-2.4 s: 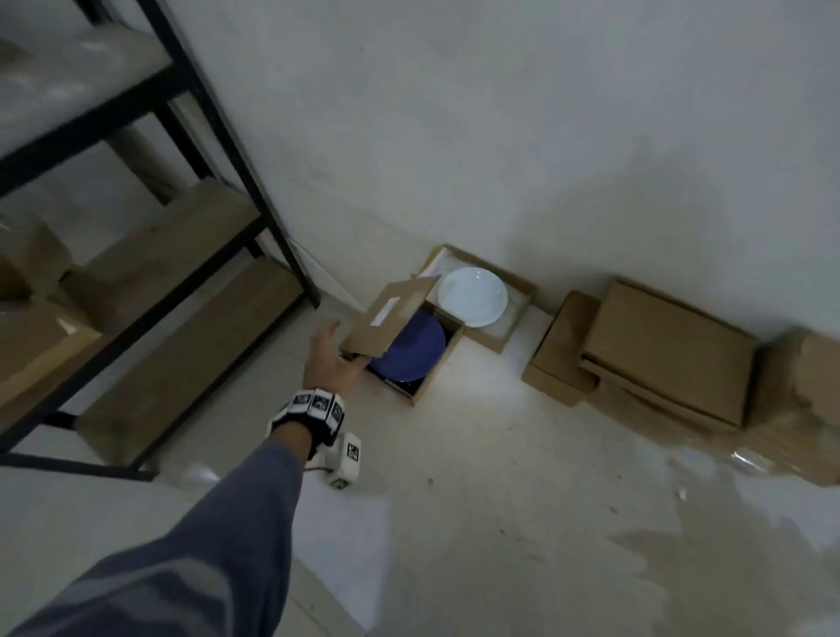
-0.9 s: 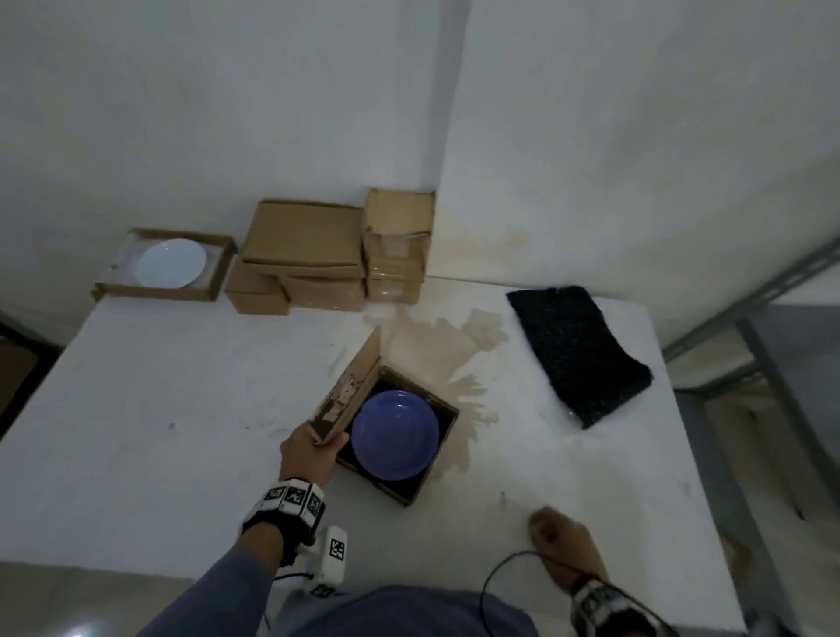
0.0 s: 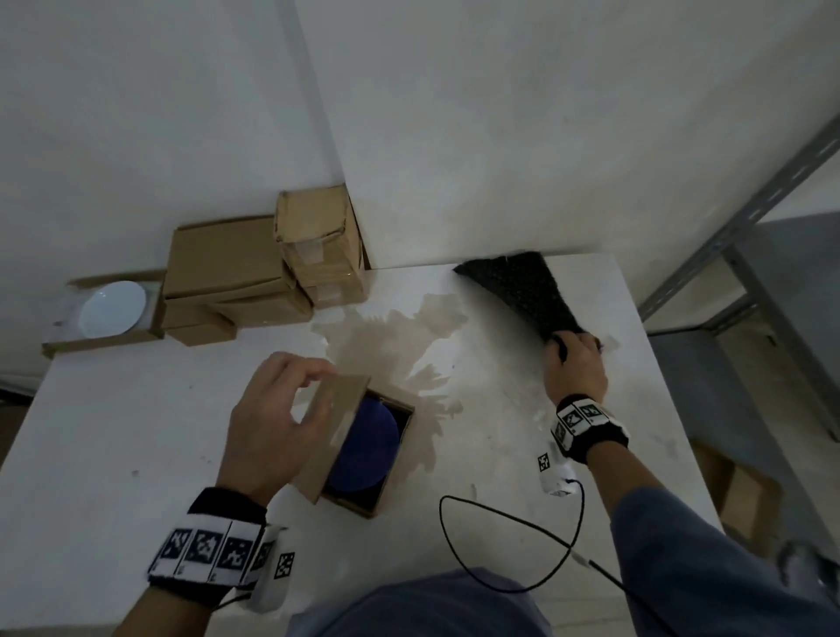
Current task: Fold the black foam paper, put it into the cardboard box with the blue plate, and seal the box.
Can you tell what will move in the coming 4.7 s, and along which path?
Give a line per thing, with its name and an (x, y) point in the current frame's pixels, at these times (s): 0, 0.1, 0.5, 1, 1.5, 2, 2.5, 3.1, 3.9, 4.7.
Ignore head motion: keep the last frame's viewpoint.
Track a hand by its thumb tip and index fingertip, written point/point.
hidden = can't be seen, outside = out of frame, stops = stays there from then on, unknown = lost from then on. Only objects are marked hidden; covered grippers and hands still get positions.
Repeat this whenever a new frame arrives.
cardboard box with blue plate: (357, 444) (330, 456) (330, 456) (330, 456) (284, 439) (284, 416) (290, 414) (319, 425) (313, 388) (309, 412)
black foam sheet: (532, 294) (513, 293) (460, 381) (436, 457) (398, 453) (357, 452) (347, 457) (322, 472) (317, 446) (310, 458)
left hand: (328, 390)/(334, 372) (369, 381)/(378, 362) (429, 334)/(418, 352) (416, 459)/(413, 429) (325, 439)/(321, 415) (321, 489)/(315, 453) (308, 516)/(312, 490) (285, 473)/(272, 441) (294, 475)/(280, 397) (287, 475)/(292, 448)
right hand: (555, 344)/(555, 336) (541, 329)/(538, 320) (493, 344)/(490, 347) (488, 431)/(492, 444) (447, 446)/(451, 412) (377, 484)/(383, 437) (385, 434)/(385, 412) (377, 455)/(379, 426) (368, 433)/(365, 372) (360, 415)/(386, 424)

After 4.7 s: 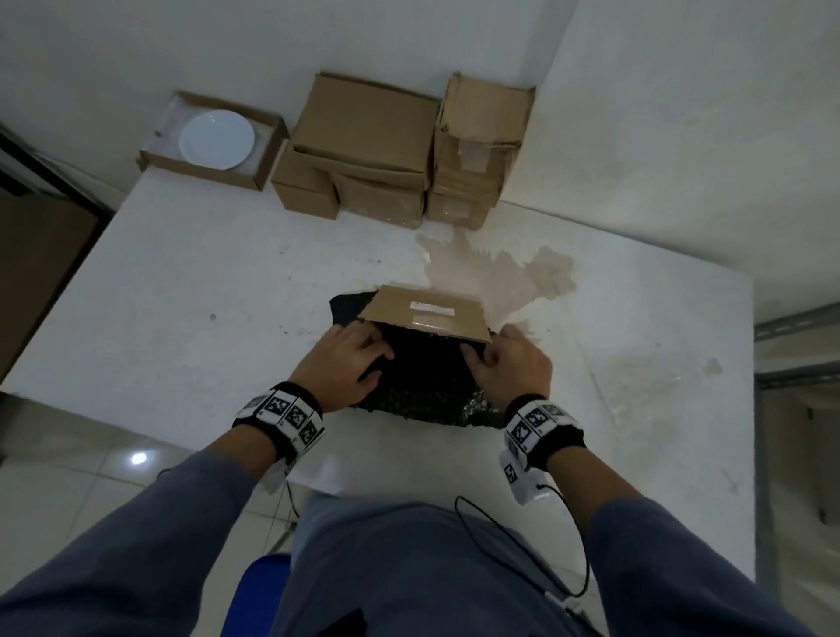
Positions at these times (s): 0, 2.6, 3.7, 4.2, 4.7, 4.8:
left hand: (374, 378)/(386, 355) (404, 378)/(413, 327) (398, 368)/(413, 328) unknown
right hand: (467, 349)/(494, 368) (410, 372)/(420, 342) (435, 373)/(437, 346) unknown

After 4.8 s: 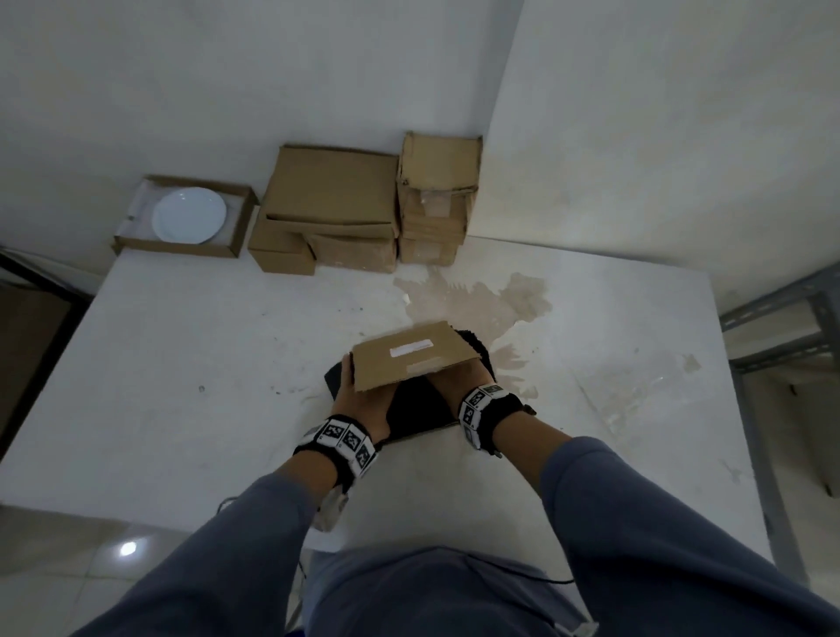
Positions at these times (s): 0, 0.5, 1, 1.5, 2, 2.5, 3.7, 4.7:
cardboard box with blue plate: (412, 365) (411, 351) (379, 363) (383, 372) (418, 363) stops
black foam sheet: (415, 403) (418, 384) (429, 394) (426, 392) (445, 387) (435, 383) stops
left hand: (392, 412)/(404, 363) (384, 350)/(365, 329) (375, 380)/(365, 391) (370, 383)/(370, 439) (438, 369)/(436, 352) (422, 348)/(407, 316) (418, 368)/(424, 342) (429, 387)/(426, 334)
right hand: (436, 378)/(429, 360) (453, 426)/(442, 425) (435, 412)/(443, 365) (410, 411)/(432, 349) (438, 389)/(441, 357) (436, 400)/(442, 354) (445, 385)/(452, 360) (444, 386)/(457, 361)

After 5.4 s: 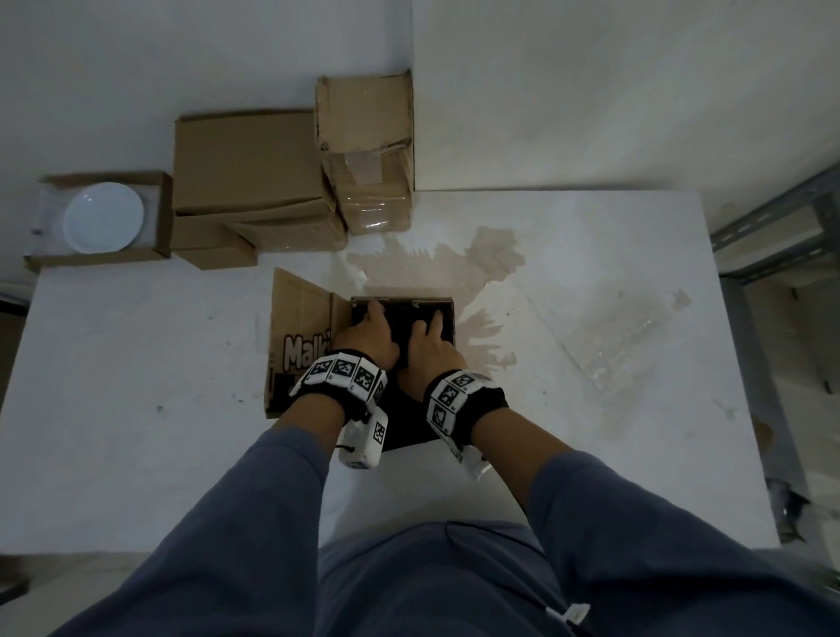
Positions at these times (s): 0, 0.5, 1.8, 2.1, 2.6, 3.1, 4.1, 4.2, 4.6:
cardboard box with blue plate: (381, 352) (381, 352) (381, 352) (381, 352) (381, 352) (356, 344) (419, 364) (412, 374) (418, 385)
black foam sheet: (400, 368) (404, 368) (401, 369) (401, 369) (401, 371) (402, 381) (386, 346) (383, 360) (382, 364)
left hand: (389, 343)/(377, 314) (388, 342)/(373, 312) (387, 342)/(379, 323) (388, 345)/(368, 315) (379, 344)/(367, 313) (375, 348)/(377, 316) (370, 444)/(391, 404) (359, 452)/(381, 416) (369, 423)/(380, 403)
right hand: (405, 367)/(419, 338) (405, 366)/(421, 342) (399, 363)/(418, 341) (392, 363)/(409, 355) (393, 370)/(417, 338) (410, 325)/(417, 314) (411, 412)/(409, 391) (418, 399)/(421, 357) (410, 383)/(419, 363)

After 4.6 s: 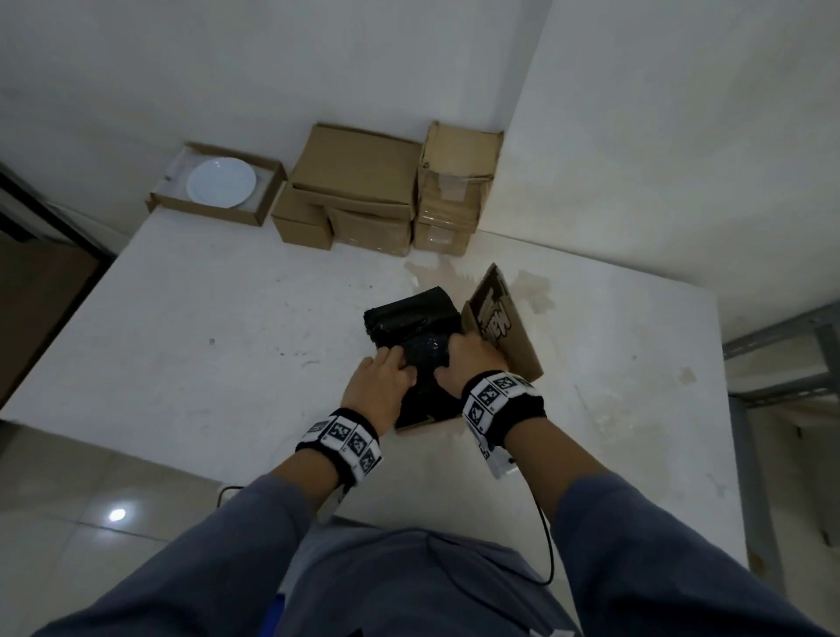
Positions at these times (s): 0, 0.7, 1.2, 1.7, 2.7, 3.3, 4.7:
cardboard box with blue plate: (453, 361) (453, 343) stops
black foam sheet: (421, 345) (421, 344) (421, 347) (424, 347) (430, 355) (425, 356) (429, 366)
left hand: (395, 394)/(408, 381) (408, 374)/(406, 335) (408, 379)/(407, 336) (410, 372)/(406, 331) (418, 374)/(413, 326) (415, 380)/(413, 327) (426, 378)/(423, 348)
right hand: (442, 367)/(452, 354) (434, 347)/(442, 330) (418, 369)/(443, 329) (436, 343)/(442, 338) (446, 340)/(435, 343) (429, 358)/(433, 335) (435, 351)/(431, 355)

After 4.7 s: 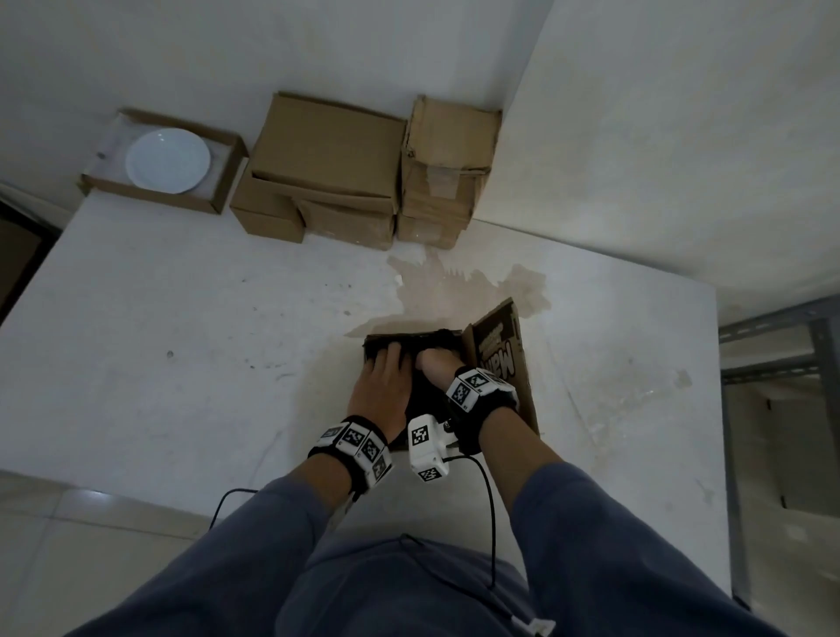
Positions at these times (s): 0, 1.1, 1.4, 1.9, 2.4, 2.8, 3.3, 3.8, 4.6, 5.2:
left hand: (412, 393)/(409, 359) (401, 405)/(406, 367) (397, 386)/(408, 346) (394, 408)/(393, 369) (408, 390)/(396, 343) (411, 398)/(392, 347) (409, 388)/(395, 363) (412, 399)/(395, 346) (405, 388)/(399, 352) (403, 399)/(402, 349)
right hand: (422, 362)/(418, 365) (415, 370)/(427, 352) (419, 365)/(428, 358) (427, 383)/(431, 362) (424, 383)/(437, 348) (419, 379)/(440, 344) (420, 380)/(436, 355) (415, 382)/(438, 348) (418, 385)/(441, 348) (424, 387)/(439, 347)

